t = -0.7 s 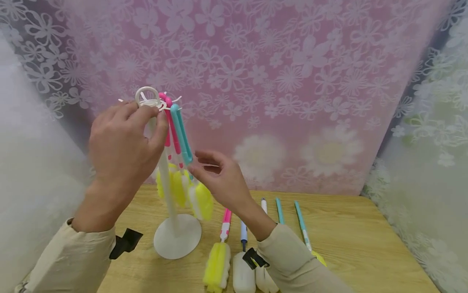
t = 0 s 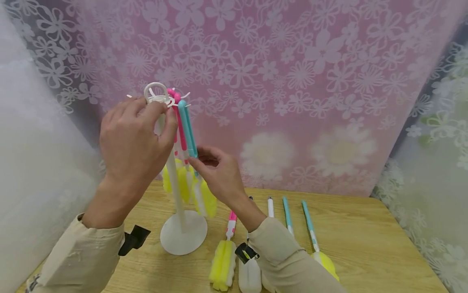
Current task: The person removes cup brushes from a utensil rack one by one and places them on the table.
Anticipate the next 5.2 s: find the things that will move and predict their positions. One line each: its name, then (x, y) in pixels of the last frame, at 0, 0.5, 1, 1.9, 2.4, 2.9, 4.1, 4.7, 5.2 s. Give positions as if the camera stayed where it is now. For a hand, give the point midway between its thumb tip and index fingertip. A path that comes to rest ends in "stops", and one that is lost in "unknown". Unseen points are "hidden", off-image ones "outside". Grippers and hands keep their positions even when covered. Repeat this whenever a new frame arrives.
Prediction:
teal-handled yellow sponge brush: (195, 164) (220, 157) (313, 164) (351, 241) (337, 245) stops
left hand: (174, 110) (174, 109) (171, 108) (165, 113) (166, 112) (177, 110) (174, 112) stops
right hand: (196, 156) (221, 148) (316, 151) (352, 222) (335, 230) (337, 230) (214, 171) (189, 152) (196, 152)

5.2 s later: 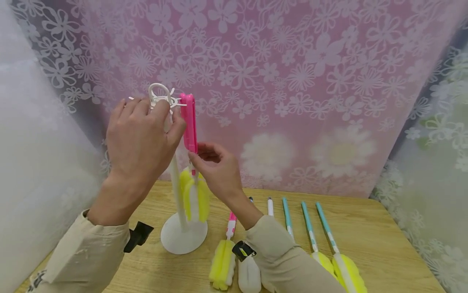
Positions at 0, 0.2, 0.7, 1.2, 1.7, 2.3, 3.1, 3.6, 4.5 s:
pink-handled yellow sponge brush: (193, 161) (211, 156) (348, 164) (383, 222) (366, 245) (363, 251) stops
pink-handled yellow sponge brush: (186, 149) (186, 149) (186, 149) (186, 149) (186, 149) (186, 149) (186, 149) (186, 149) (195, 155)
left hand: (175, 111) (175, 111) (173, 110) (169, 111) (171, 114) (169, 114) (173, 108) (177, 111) (184, 109)
right hand: (198, 152) (217, 147) (352, 157) (386, 203) (364, 228) (360, 234) (338, 206) (275, 186) (202, 148)

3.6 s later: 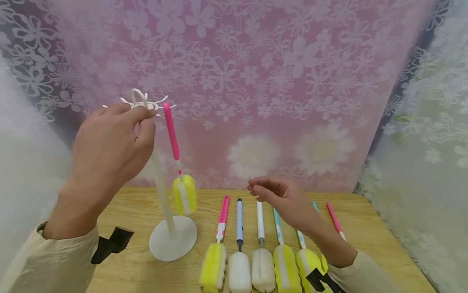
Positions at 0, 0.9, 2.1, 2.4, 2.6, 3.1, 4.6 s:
pink-handled yellow sponge brush: (178, 162) (176, 160) (188, 161) (189, 160) (200, 158) (306, 148) (370, 244)
right hand: (257, 186) (185, 152) (189, 156) (192, 155) (205, 152) (308, 142) (365, 231)

